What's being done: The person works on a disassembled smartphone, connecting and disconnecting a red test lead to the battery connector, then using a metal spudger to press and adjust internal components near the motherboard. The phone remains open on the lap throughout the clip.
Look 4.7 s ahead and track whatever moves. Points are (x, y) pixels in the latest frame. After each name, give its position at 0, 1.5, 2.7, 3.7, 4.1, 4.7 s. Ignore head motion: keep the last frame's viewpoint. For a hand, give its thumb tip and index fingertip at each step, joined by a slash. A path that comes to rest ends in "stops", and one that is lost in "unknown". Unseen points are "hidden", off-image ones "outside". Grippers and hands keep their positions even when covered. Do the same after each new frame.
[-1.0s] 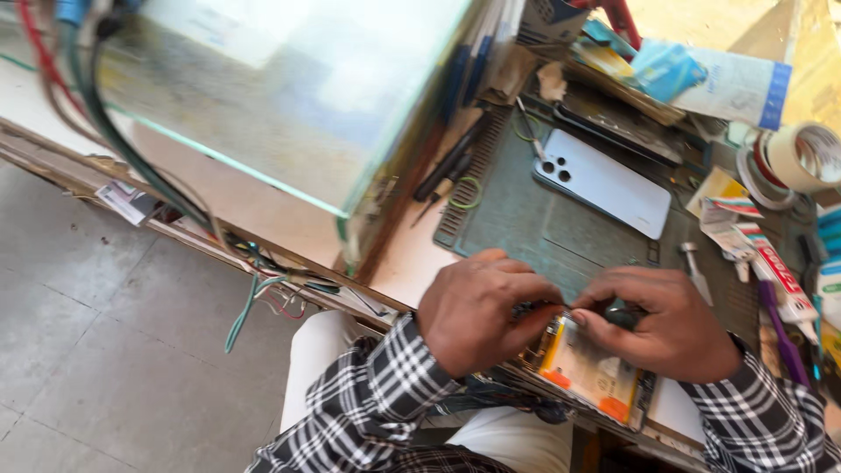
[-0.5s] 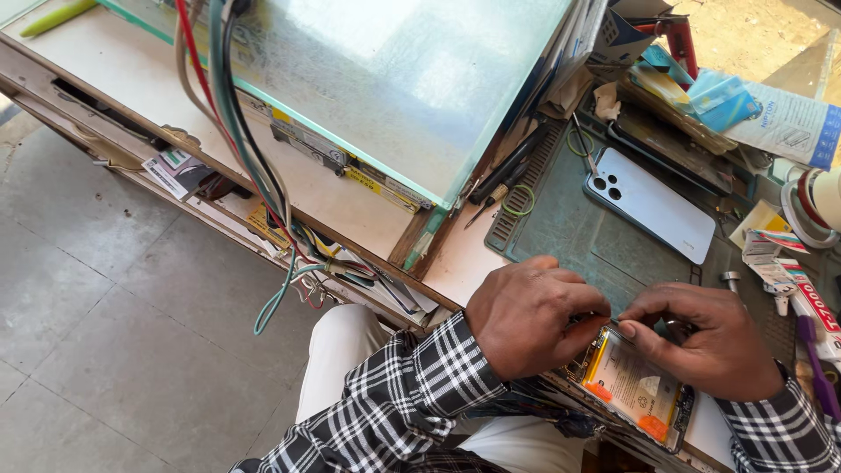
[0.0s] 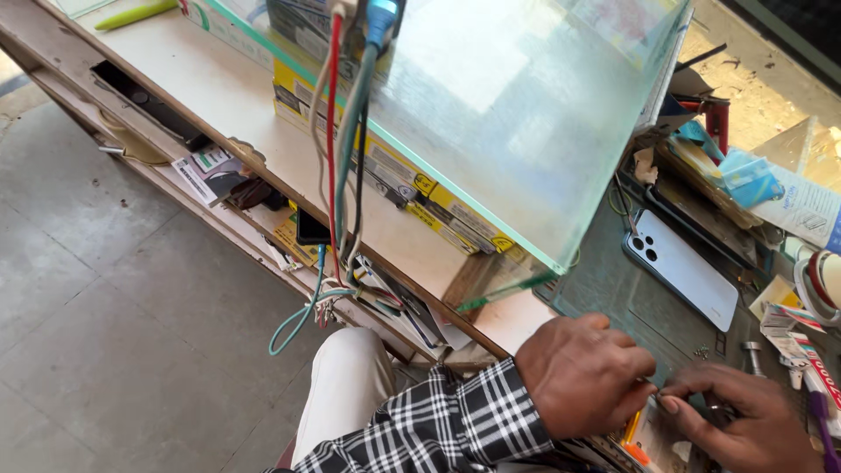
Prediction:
thin metal tweezers: hidden (702, 453) (653, 456) (671, 441) hidden hidden
left hand: (648, 395)/(626, 382) (653, 408)/(620, 391) (633, 396)/(603, 385) (632, 391)/(607, 379) (632, 384)/(614, 368) (623, 384)/(603, 369)
right hand: (675, 407)/(677, 395) (666, 434)/(670, 415) (632, 442)/(646, 417) (641, 432)/(661, 414) (725, 334)/(726, 320) outside

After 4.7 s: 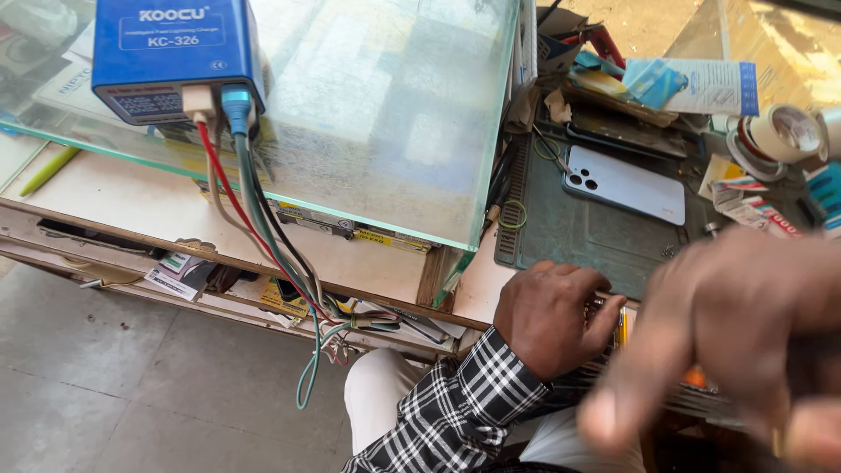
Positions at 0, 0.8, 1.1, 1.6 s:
thin metal tweezers: hidden (656, 334) (627, 319) (631, 308)
left hand: (620, 301)/(599, 295) (588, 361)/(575, 317) (608, 396)/(568, 314) (617, 404)/(572, 316)
right hand: (784, 368)/(736, 349) (631, 341)/(634, 330) (616, 330)/(621, 318) (609, 326)/(613, 314)

